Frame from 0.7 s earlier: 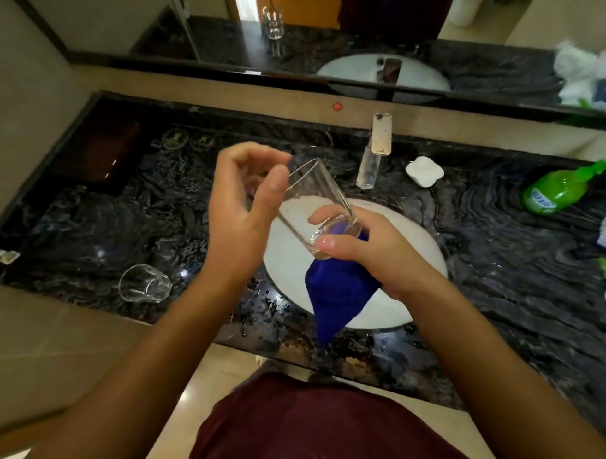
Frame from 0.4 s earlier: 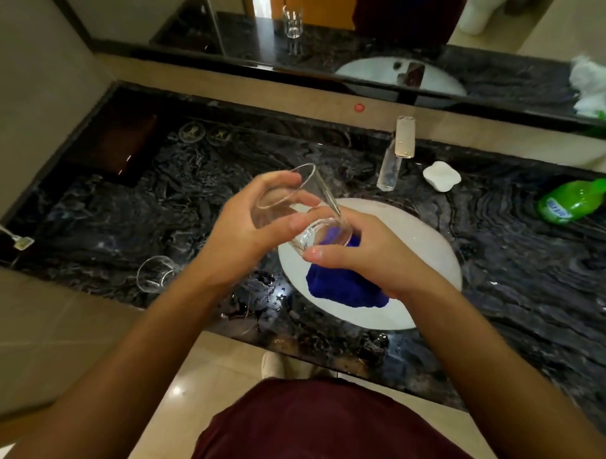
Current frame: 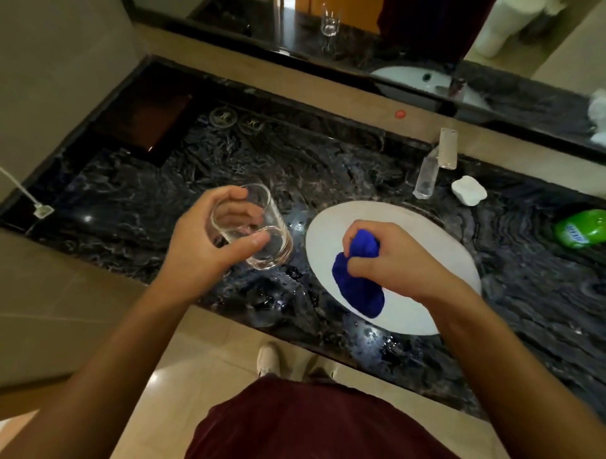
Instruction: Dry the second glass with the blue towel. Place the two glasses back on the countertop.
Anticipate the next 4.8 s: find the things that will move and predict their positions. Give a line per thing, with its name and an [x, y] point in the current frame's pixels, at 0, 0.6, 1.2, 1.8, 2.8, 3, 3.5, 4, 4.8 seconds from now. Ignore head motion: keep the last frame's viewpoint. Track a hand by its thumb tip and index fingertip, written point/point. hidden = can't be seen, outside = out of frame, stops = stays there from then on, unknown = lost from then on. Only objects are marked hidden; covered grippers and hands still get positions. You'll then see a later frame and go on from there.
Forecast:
clear drinking glass: [253, 227] [121, 248] [147, 251] [150, 253] [147, 247] stops
blue towel: [360, 276] [284, 250] [260, 233] [257, 225] [273, 207] [258, 211] [267, 225] [272, 203] [259, 231]
left hand: [265, 234]/[247, 196] [154, 260]/[115, 224] [166, 266]/[140, 240] [166, 268]/[142, 240] [235, 183]/[249, 179] [260, 181]/[265, 179] [256, 189]/[274, 192] [244, 170]/[264, 199] [239, 218]/[239, 201]
right hand: [353, 269]/[349, 260] [283, 225]/[278, 220] [253, 208]/[247, 200] [250, 203]/[246, 194] [301, 195]/[309, 176] [312, 207]/[321, 201] [278, 206]/[264, 214] [279, 183]/[278, 176] [267, 224]/[292, 224]

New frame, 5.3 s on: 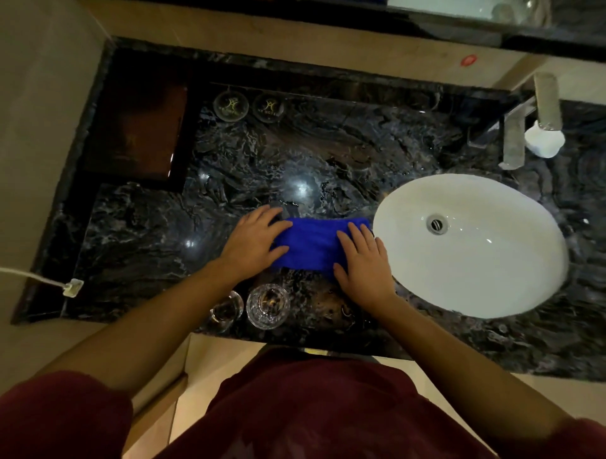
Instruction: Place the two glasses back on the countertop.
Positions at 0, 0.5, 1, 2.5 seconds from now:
clear drinking glass: [224, 309] [224, 309] [229, 314] [233, 83]
clear drinking glass: [268, 306] [268, 306] [265, 309] [267, 89]
left hand: [287, 250]/[286, 226] [237, 339]/[206, 291] [236, 327]/[227, 283] [233, 100]/[242, 64]
right hand: [335, 265]/[340, 233] [285, 342]/[262, 289] [279, 327]/[249, 301] [260, 101]/[266, 61]

